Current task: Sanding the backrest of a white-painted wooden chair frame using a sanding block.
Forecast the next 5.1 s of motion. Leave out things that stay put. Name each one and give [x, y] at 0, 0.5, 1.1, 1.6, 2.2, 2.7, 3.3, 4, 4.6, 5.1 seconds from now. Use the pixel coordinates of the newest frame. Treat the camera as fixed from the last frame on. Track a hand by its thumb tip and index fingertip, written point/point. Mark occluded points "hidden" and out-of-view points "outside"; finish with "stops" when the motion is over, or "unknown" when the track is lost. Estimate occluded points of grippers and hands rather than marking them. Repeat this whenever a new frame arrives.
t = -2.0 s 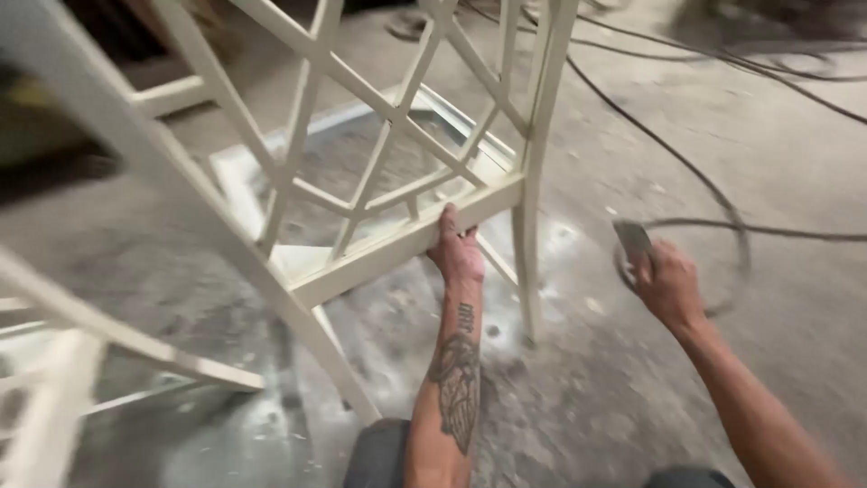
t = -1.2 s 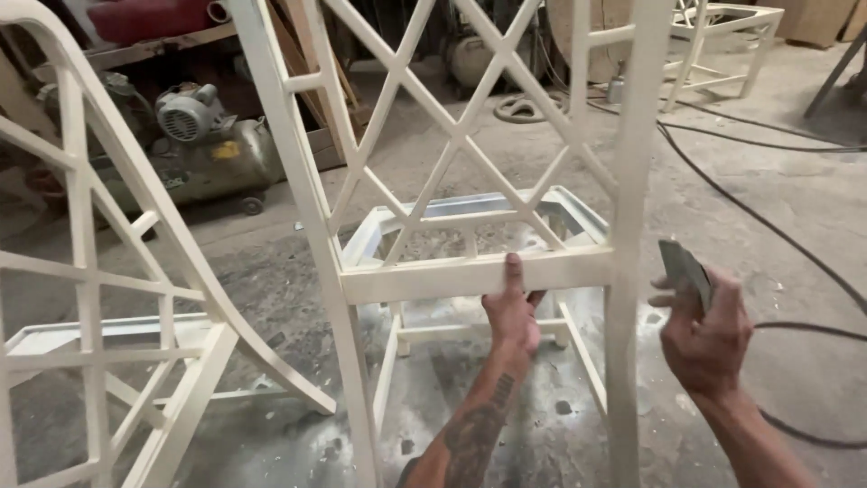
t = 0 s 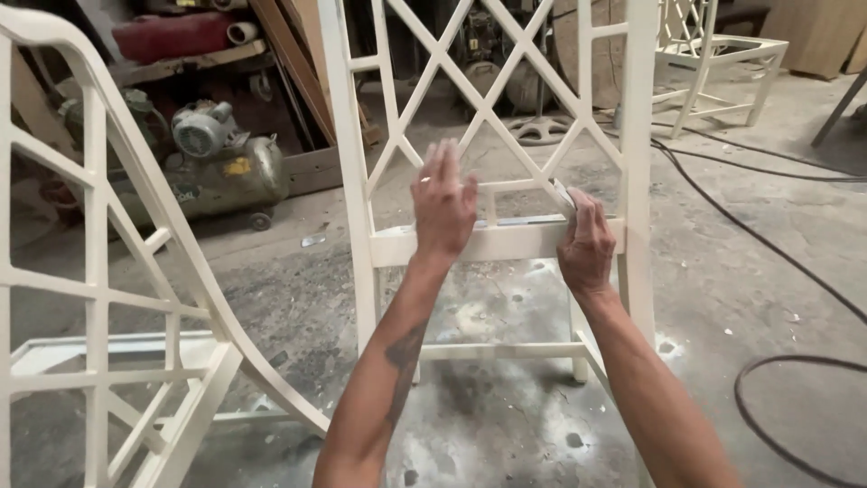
white lattice-back wooden chair frame: [489, 178] [482, 181] [475, 190] [471, 192] [481, 175] [490, 172] [498, 168] [523, 197] [529, 185] [522, 187]
gray sanding block: [564, 198] [548, 146] [478, 77] [483, 100] [547, 140] [536, 146] [562, 149] [581, 112] [599, 76] [575, 33]
left hand: [477, 173]/[459, 142] [462, 166]/[450, 171] [456, 174]/[444, 176] [450, 174]/[440, 176] [457, 159]/[448, 153] [464, 155]/[456, 146] [483, 144]/[463, 166] [476, 166]/[467, 162] [506, 164]/[498, 148] [496, 162]/[491, 146]
right hand: [576, 211]/[570, 189] [555, 153]/[554, 144] [457, 91]/[481, 83] [463, 115]/[492, 127] [549, 145]/[548, 149] [549, 165]/[536, 125] [543, 165]/[545, 138] [552, 148]/[559, 126] [585, 102]/[594, 67] [555, 58]/[563, 23]

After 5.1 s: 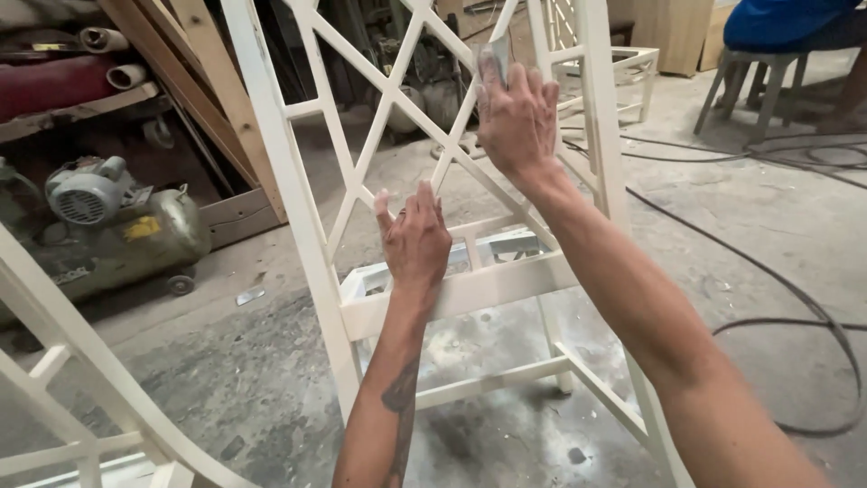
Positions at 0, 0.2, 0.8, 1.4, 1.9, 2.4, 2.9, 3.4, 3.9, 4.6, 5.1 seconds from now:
white lattice-back wooden chair frame: [466, 220] [464, 218] [460, 222] [460, 224] [459, 218] [461, 225] [463, 235] stops
gray sanding block: [494, 62] [491, 69] [486, 62] [480, 38] [490, 102] [547, 21] outside outside outside outside outside
left hand: [436, 198]/[427, 182] [435, 198]/[426, 180] [433, 200]/[421, 183] [436, 204]/[423, 185] [432, 196]/[418, 184] [435, 204]/[422, 191] [448, 198]/[436, 199] [448, 202]/[436, 189] [447, 205]/[433, 192] stops
right hand: [478, 88]/[481, 53] [477, 89]/[482, 54] [470, 83]/[487, 41] [470, 56]/[469, 35] [478, 122]/[474, 93] [540, 44]/[545, 10] [554, 5]/outside outside outside outside outside

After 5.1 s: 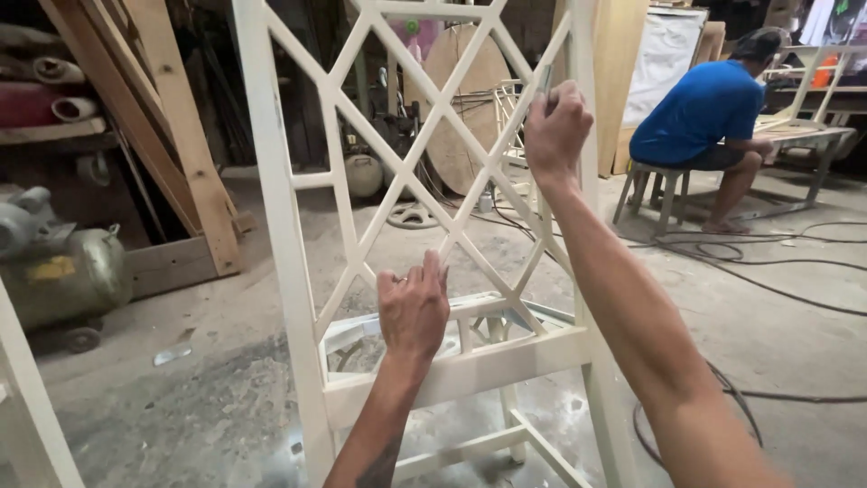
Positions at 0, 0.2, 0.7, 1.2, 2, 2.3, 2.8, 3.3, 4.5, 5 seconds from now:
white lattice-back wooden chair frame: [461, 298] [464, 301] [472, 298] [462, 296] [492, 304] [483, 309] [483, 309] [483, 309] [471, 304] [472, 308]
gray sanding block: [546, 85] [538, 133] [570, 153] [574, 163] [564, 176] [527, 182] [519, 188] [527, 191] [511, 116] [507, 139]
left hand: [449, 268]/[435, 254] [450, 267]/[436, 257] [506, 192]/[509, 170] [528, 120]/[511, 120] [535, 147]/[521, 152] [540, 183]/[524, 172] [537, 185]/[517, 166] [519, 183]/[517, 172] [531, 133]/[510, 128] [543, 147]/[506, 149]
right hand: [537, 102]/[538, 114] [527, 140]/[530, 151] [566, 149]/[565, 159] [568, 161]/[570, 169] [563, 174]/[583, 149] [514, 202]/[536, 178] [525, 194]/[530, 189] [525, 188]/[525, 179] [573, 192]/[596, 179] [568, 196]/[588, 180]

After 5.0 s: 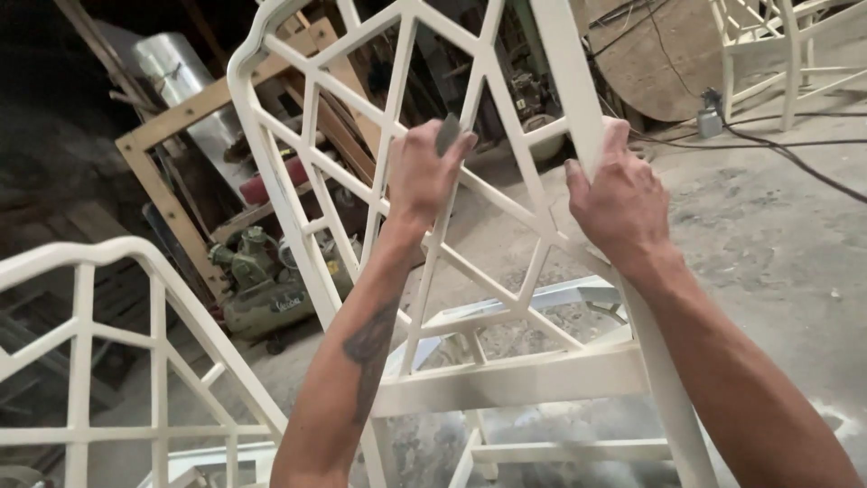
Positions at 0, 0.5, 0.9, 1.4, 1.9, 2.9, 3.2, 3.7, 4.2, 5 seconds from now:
gray sanding block: [447, 134] [342, 118] [372, 107] [399, 91] [407, 87] [388, 83] [392, 85] [378, 61] [434, 223] [445, 225]
left hand: [488, 128]/[462, 140] [382, 117]/[378, 110] [387, 111]/[376, 113] [395, 108]/[388, 105] [371, 102]/[391, 119] [399, 103]/[388, 92] [402, 108]/[390, 97] [412, 58]/[380, 35] [458, 229]/[446, 216] [456, 219]/[460, 217]

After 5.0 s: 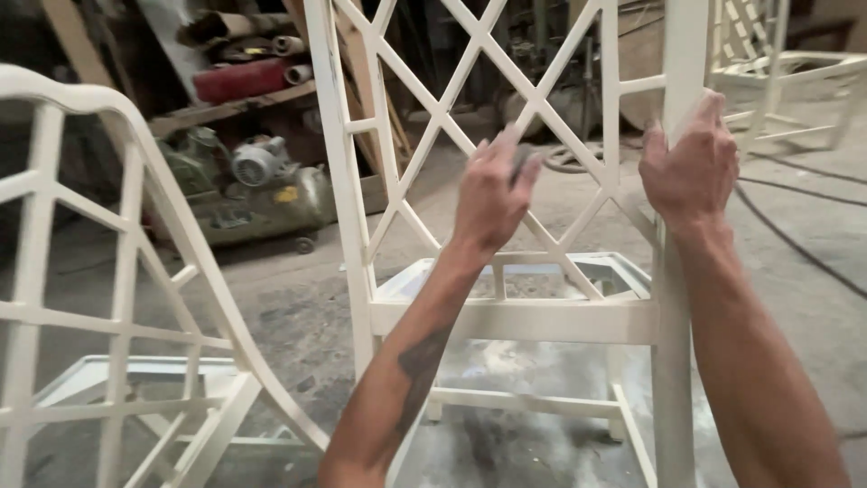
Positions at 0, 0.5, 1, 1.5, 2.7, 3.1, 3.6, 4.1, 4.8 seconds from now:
white lattice-back wooden chair frame: [500, 247] [483, 242] [469, 245] [479, 248] [476, 254] [478, 250] [479, 247] [471, 249] [473, 241]
gray sanding block: [519, 163] [481, 196] [516, 186] [522, 92] [513, 110] [514, 123] [516, 104] [552, 96] [516, 86]
left hand: [538, 157]/[533, 158] [472, 173]/[480, 177] [461, 181]/[471, 164] [481, 189]/[471, 173] [481, 191]/[481, 191] [480, 191]/[483, 196] [479, 191]/[485, 201] [477, 191]/[481, 201] [473, 198]/[473, 167]
right hand: [657, 119]/[695, 104] [479, 237]/[499, 213] [505, 198]/[504, 178] [522, 130]/[511, 108] [516, 122]/[507, 117] [529, 133]/[540, 144] [526, 106]/[522, 104] [549, 98]/[549, 94] [511, 109]/[507, 88]

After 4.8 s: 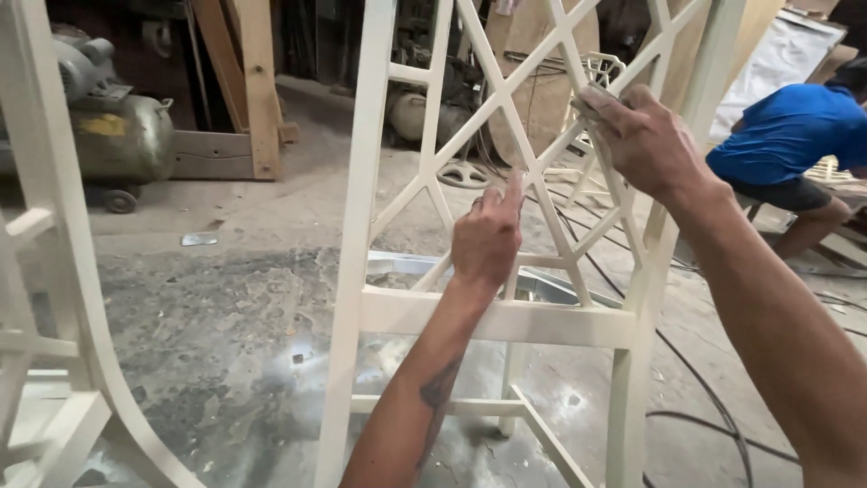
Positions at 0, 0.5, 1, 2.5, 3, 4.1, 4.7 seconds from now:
white lattice-back wooden chair frame: [516, 248] [511, 248] [524, 248] [524, 248] [524, 248] [548, 257] [534, 259]
gray sanding block: [593, 103] [563, 138] [571, 176] [561, 170] [557, 172] [438, 139] [444, 147]
left hand: [510, 201]/[518, 169] [494, 213]/[512, 180] [497, 223]/[497, 205] [416, 166]/[394, 120] [434, 201]/[416, 175] [441, 138]/[432, 150] [448, 145]/[432, 158]
right hand: [586, 124]/[576, 101] [560, 149]/[551, 137] [565, 180]/[591, 155] [557, 178]/[575, 152] [549, 181]/[585, 160] [553, 203]/[557, 197] [549, 206]/[545, 200]

